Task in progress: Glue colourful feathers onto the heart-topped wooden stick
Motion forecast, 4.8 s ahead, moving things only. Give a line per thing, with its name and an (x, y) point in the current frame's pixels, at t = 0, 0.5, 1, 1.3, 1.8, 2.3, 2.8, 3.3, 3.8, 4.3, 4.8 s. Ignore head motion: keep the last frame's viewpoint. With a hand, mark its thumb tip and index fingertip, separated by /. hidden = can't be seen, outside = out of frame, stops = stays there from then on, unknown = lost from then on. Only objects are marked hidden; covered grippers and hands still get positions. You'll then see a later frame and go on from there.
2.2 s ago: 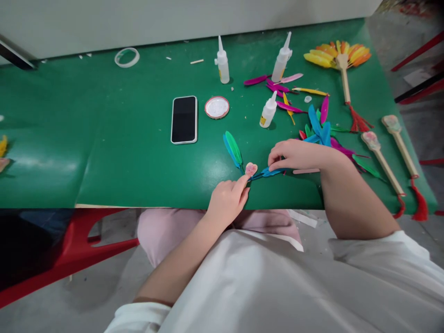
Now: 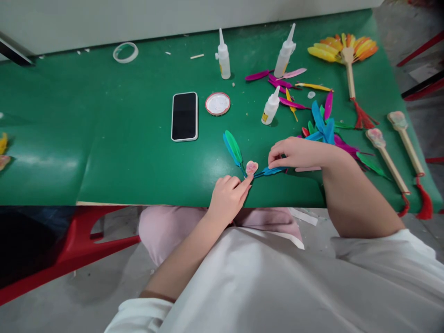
long blue feather: (271, 171) (271, 168) (271, 168) (278, 162) (277, 163) stops
right hand: (270, 167)/(273, 170) (274, 166)/(275, 168) (273, 162)/(273, 165) (284, 150)/(281, 152) (282, 155)/(281, 158) (279, 153)/(279, 156) (278, 157)/(278, 159) (277, 159)/(280, 161) (277, 160)/(280, 161) (277, 156)/(282, 159) (282, 159)/(286, 157)

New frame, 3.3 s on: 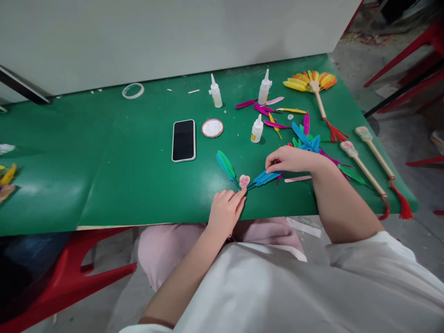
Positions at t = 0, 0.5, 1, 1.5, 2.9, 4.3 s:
heart-topped wooden stick with green and blue feathers: (243, 189) (243, 189) (243, 189) (242, 190) (247, 200) (233, 237)
long blue feather: (266, 177) (265, 177) (266, 177) (265, 175) (269, 173) (282, 216)
left hand: (244, 198)/(246, 190) (243, 198)/(246, 191) (244, 199)/(246, 190) (243, 199)/(244, 188) (248, 221)/(256, 213) (238, 246)/(239, 234)
right hand: (267, 172)/(270, 174) (267, 173)/(270, 174) (267, 170)/(272, 172) (271, 172)/(276, 170) (260, 197)/(248, 190) (240, 246)/(236, 237)

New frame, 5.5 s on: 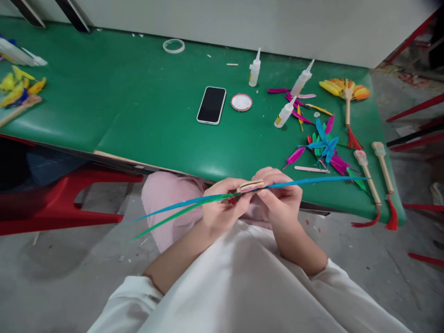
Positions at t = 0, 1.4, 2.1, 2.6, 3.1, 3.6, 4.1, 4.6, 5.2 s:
heart-topped wooden stick with green and blue feathers: (246, 190) (238, 176) (239, 167) (241, 165) (244, 165) (245, 165) (242, 166) (247, 168) (248, 172)
long blue feather: (305, 181) (267, 151) (267, 135) (217, 132) (209, 137) (209, 136) (270, 129) (276, 125) (279, 128)
left hand: (252, 192)/(253, 187) (246, 174)/(243, 173) (244, 162)/(240, 169) (249, 168)/(248, 160) (247, 169)/(251, 167) (248, 171)/(250, 168) (242, 168)/(241, 167) (218, 152)/(218, 152) (233, 158)/(226, 161)
right hand: (258, 190)/(261, 188) (249, 169)/(248, 175) (237, 195)/(237, 200) (240, 191)/(244, 193) (240, 192)/(248, 193) (239, 192)/(245, 194) (242, 190)/(234, 196) (245, 181)/(245, 171) (246, 175)/(243, 173)

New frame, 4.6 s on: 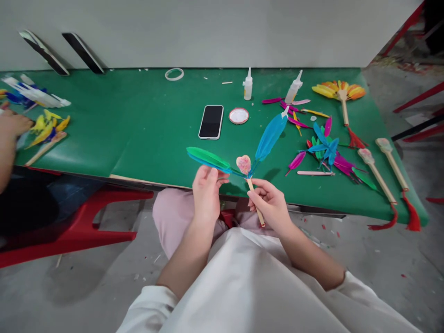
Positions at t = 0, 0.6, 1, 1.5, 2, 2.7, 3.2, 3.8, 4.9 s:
heart-topped wooden stick with green and blue feathers: (248, 179) (250, 183) (251, 184) (251, 184) (251, 184) (251, 185) (251, 185) (251, 185) (256, 187)
long blue feather: (271, 137) (274, 140) (275, 142) (275, 142) (275, 141) (275, 142) (275, 142) (274, 143) (283, 152)
left hand: (219, 168)/(219, 167) (233, 172)/(228, 175) (236, 172)/(232, 176) (237, 173)/(234, 177) (237, 173)/(233, 178) (237, 174)/(234, 177) (237, 174)/(234, 177) (236, 174)/(233, 178) (245, 179)/(242, 179)
right hand: (247, 192)/(247, 182) (247, 187)/(245, 184) (249, 185)/(249, 192) stops

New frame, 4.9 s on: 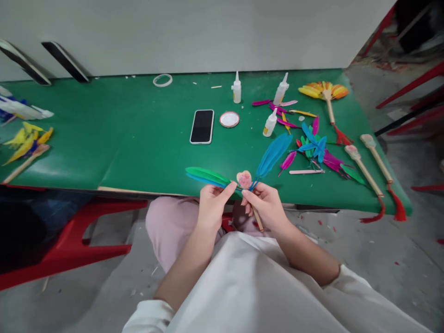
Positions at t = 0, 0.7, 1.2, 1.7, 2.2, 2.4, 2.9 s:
heart-topped wooden stick with green and blue feathers: (248, 191) (271, 165) (240, 166) (250, 166) (262, 153) stops
long blue feather: (273, 154) (308, 148) (266, 150) (269, 150) (278, 141) stops
blue feather: hidden hidden hidden (309, 149) (331, 136) (330, 134) (329, 130)
left hand: (237, 183)/(235, 183) (260, 194)/(239, 166) (239, 177)/(239, 179) (248, 175)/(241, 187) (276, 164)/(266, 170) (292, 173)/(288, 174) (281, 157)/(281, 161)
right hand: (242, 191)/(244, 196) (263, 165)/(260, 170) (292, 150)/(288, 154) (308, 154)/(311, 161) (339, 138)/(341, 150) (331, 135)/(331, 134) (315, 143)/(313, 146)

